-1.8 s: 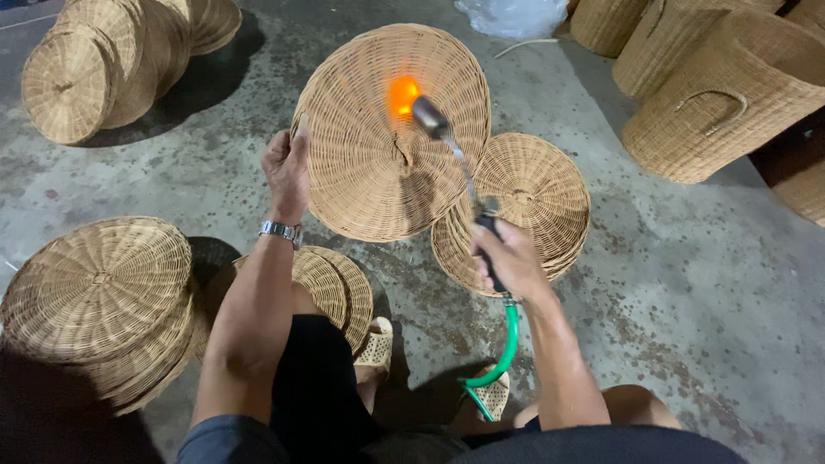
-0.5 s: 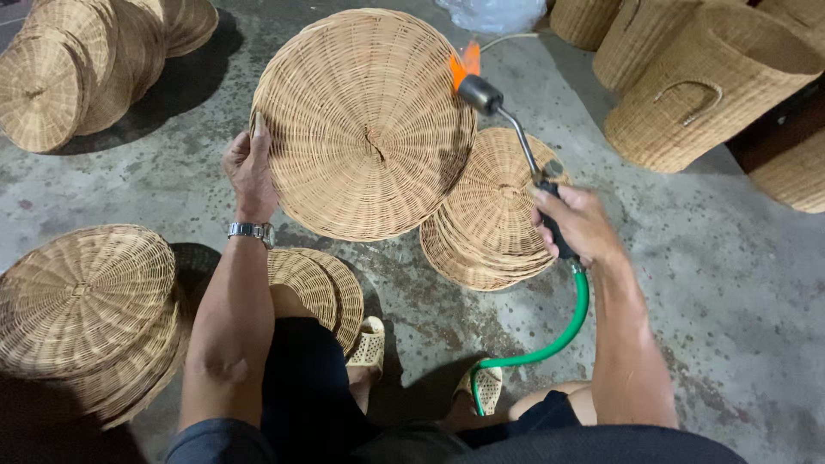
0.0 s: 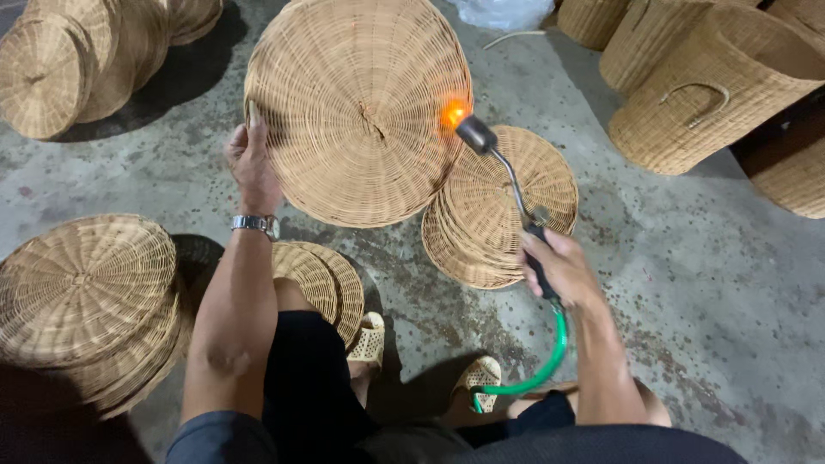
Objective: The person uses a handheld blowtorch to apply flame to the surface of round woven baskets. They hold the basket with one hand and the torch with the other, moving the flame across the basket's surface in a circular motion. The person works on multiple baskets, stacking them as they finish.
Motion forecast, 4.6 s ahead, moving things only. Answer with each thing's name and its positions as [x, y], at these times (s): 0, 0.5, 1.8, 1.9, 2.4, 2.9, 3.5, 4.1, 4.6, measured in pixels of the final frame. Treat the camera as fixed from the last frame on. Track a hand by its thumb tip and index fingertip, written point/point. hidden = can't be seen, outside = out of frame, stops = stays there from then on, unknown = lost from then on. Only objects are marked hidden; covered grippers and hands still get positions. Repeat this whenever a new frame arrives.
blowtorch with green hose: [523, 213] [510, 219] [468, 257] [457, 268] [548, 198] [548, 144] [488, 152] [490, 220] [449, 219]
round woven basket lid: [360, 111] [355, 107] [317, 69] [319, 70] [359, 93] [410, 95] [425, 244] [406, 159] [402, 150]
left hand: [257, 124]/[267, 132] [248, 123]/[262, 133] [229, 121]/[244, 122] [231, 119]/[245, 122] [247, 121]/[262, 120] [289, 126]/[298, 119] [413, 201]/[395, 191] [325, 138]/[331, 154] [316, 134]/[326, 144]
right hand: [524, 237]/[522, 255] [513, 245]/[512, 265] [471, 287]/[474, 307] [461, 295]/[468, 315] [521, 230]/[522, 227] [503, 181]/[522, 182] [479, 208]/[503, 198] [483, 245]/[480, 263] [457, 242]/[452, 258]

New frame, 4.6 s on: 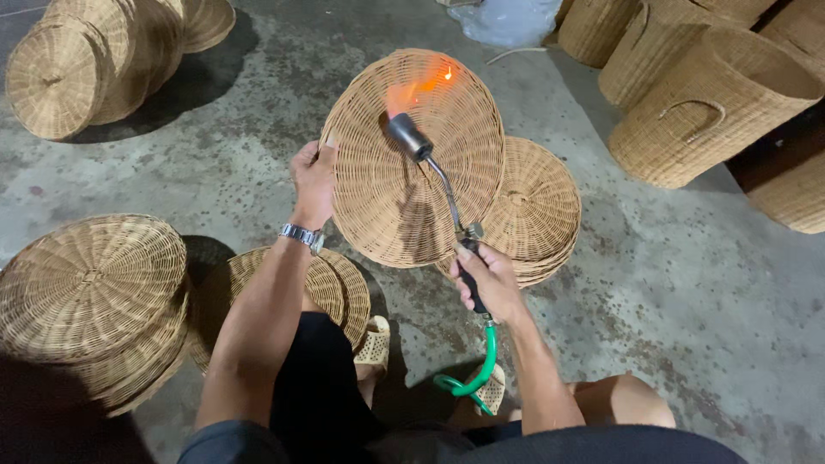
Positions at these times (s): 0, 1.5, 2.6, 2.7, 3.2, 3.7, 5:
blowtorch with green hose: [458, 226] [494, 231] [468, 271] [489, 253] [485, 246] [505, 255] [535, 241]
round woven basket lid: [412, 159] [399, 139] [350, 93] [353, 95] [362, 102] [373, 119] [377, 186]
left hand: [331, 140]/[339, 151] [306, 135]/[314, 139] [254, 124]/[264, 125] [254, 125]/[265, 127] [261, 123]/[271, 126] [269, 126]/[277, 129] [334, 132]/[321, 142]
right hand: [465, 248]/[459, 263] [491, 256]/[484, 272] [478, 293]/[473, 305] [491, 278]/[484, 292] [494, 268]/[489, 280] [515, 277]/[511, 291] [543, 266]/[537, 275]

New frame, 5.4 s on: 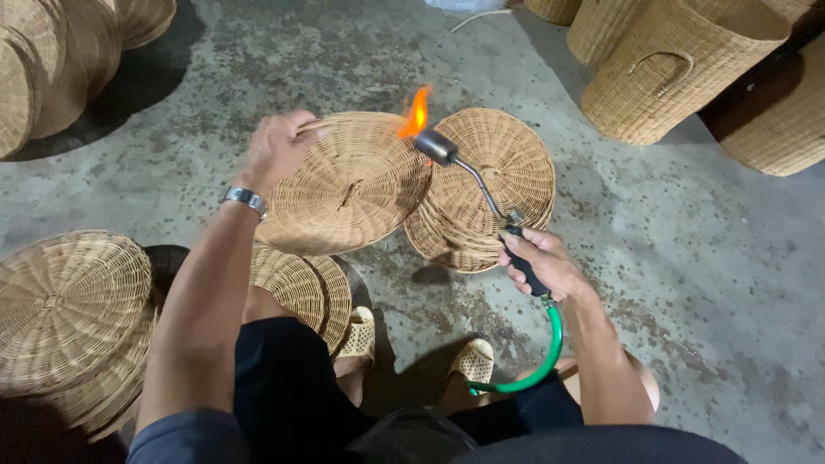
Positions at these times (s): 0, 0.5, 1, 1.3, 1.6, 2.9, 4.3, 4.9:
blowtorch with green hose: [498, 214] [528, 233] [462, 248] [454, 225] [452, 227] [451, 182] [487, 178] [441, 208]
round woven basket lid: [343, 183] [317, 172] [345, 185] [352, 202] [336, 201] [357, 129] [341, 106] [333, 94]
left hand: [328, 130]/[319, 131] [312, 145]/[312, 143] [313, 144]/[300, 128] [310, 150]/[312, 143] [325, 170]/[323, 170] [270, 122]/[277, 125] [231, 113]/[243, 115] [220, 110]/[233, 111]
right hand: [511, 237]/[507, 249] [537, 256]/[526, 258] [474, 271]/[470, 281] [462, 247]/[457, 257] [459, 248]/[458, 263] [449, 213]/[450, 228] [481, 201]/[480, 220] [445, 238]/[448, 253]

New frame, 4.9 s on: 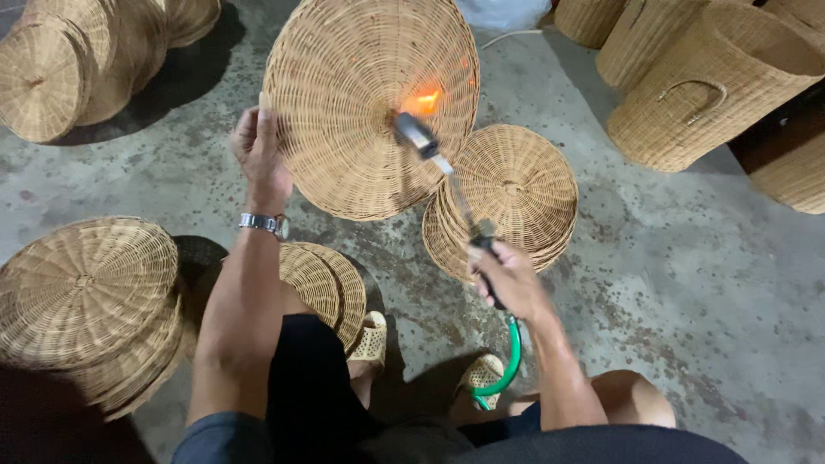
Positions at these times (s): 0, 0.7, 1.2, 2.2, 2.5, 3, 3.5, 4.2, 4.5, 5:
blowtorch with green hose: [469, 222] [480, 211] [514, 210] [473, 256] [466, 238] [479, 252] [490, 198] [449, 210] [456, 218] [455, 210]
round woven basket lid: [371, 103] [364, 96] [350, 88] [341, 80] [356, 90] [366, 100] [396, 126] [378, 109] [356, 87] [341, 93]
left hand: [264, 112]/[275, 113] [254, 110]/[266, 108] [235, 109]/[248, 109] [232, 108]/[246, 111] [249, 111]/[257, 110] [261, 111]/[272, 107] [312, 122]/[321, 123] [307, 121]/[318, 116] [285, 111]/[296, 106] [265, 115]/[277, 110]
right hand: [471, 253]/[472, 268] [481, 239]/[478, 254] [511, 236]/[508, 253] [482, 280]/[483, 295] [473, 267]/[474, 285] [486, 273]/[490, 290] [495, 229]/[494, 248] [460, 238]/[464, 258] [466, 252]/[466, 269] [460, 237]/[465, 257]

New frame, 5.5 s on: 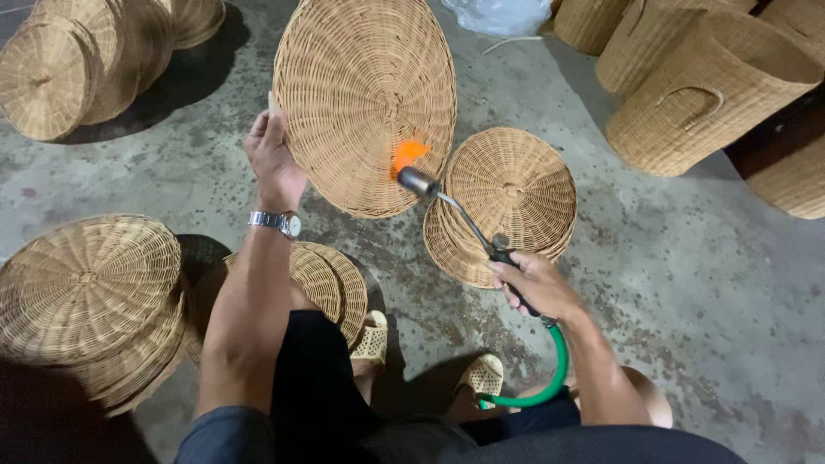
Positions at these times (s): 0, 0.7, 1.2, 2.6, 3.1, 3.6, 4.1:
blowtorch with green hose: [486, 242] [688, 240] [663, 240] [583, 222] [543, 220] [441, 258] [477, 247]
round woven basket lid: [366, 101] [532, 155] [516, 176] [512, 185] stops
round woven basket lid: [281, 296] [281, 296] [281, 296] [256, 324] [277, 283] [329, 127] [335, 103]
left hand: [273, 113]/[284, 109] [513, 196]/[524, 184] [473, 239]/[484, 222] [250, 363]/[247, 356] [274, 316]/[264, 306] [242, 125]/[245, 153] [239, 118]/[252, 142]
right hand: [498, 264]/[499, 278] [671, 263]/[660, 269] [649, 259]/[636, 275] [572, 245]/[576, 258] [534, 248]/[537, 256] [458, 284]/[461, 292] [478, 268]/[476, 284]

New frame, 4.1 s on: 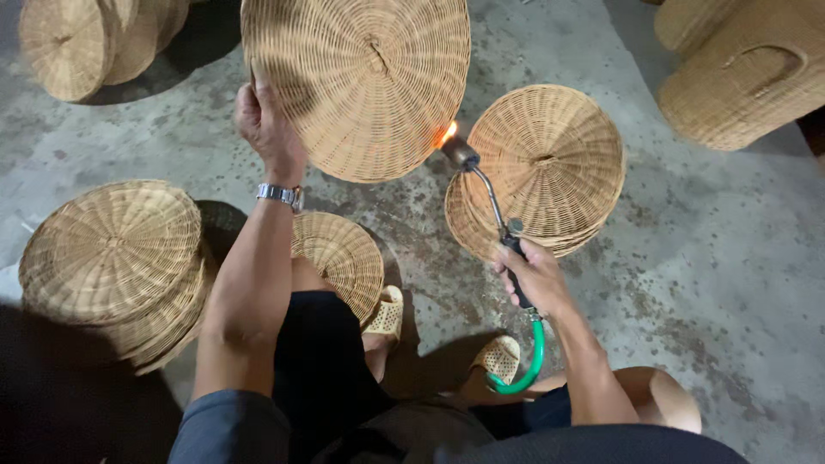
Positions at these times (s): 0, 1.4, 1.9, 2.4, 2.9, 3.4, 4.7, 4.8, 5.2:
blowtorch with green hose: [501, 227] [518, 184] [538, 166] [533, 157] [510, 142] [515, 186] [538, 139] [536, 161] [506, 221]
round woven basket lid: [357, 64] [384, 79] [390, 90] [396, 101] [400, 109] [395, 102] [394, 93] [387, 84] [375, 67]
left hand: [258, 79]/[271, 104] [276, 83]/[277, 116] [290, 89]/[287, 115] [300, 90]/[293, 117] [312, 98]/[305, 123] [303, 95]/[302, 118] [296, 92]/[300, 110] [288, 90]/[294, 106] [272, 87]/[285, 102]
right hand: [500, 249]/[498, 265] [520, 211]/[520, 229] [529, 198]/[527, 212] [534, 184]/[533, 202] [506, 178]/[506, 199] [516, 214]/[517, 232] [531, 166]/[532, 186] [530, 189]/[530, 208] [504, 249]/[503, 264]

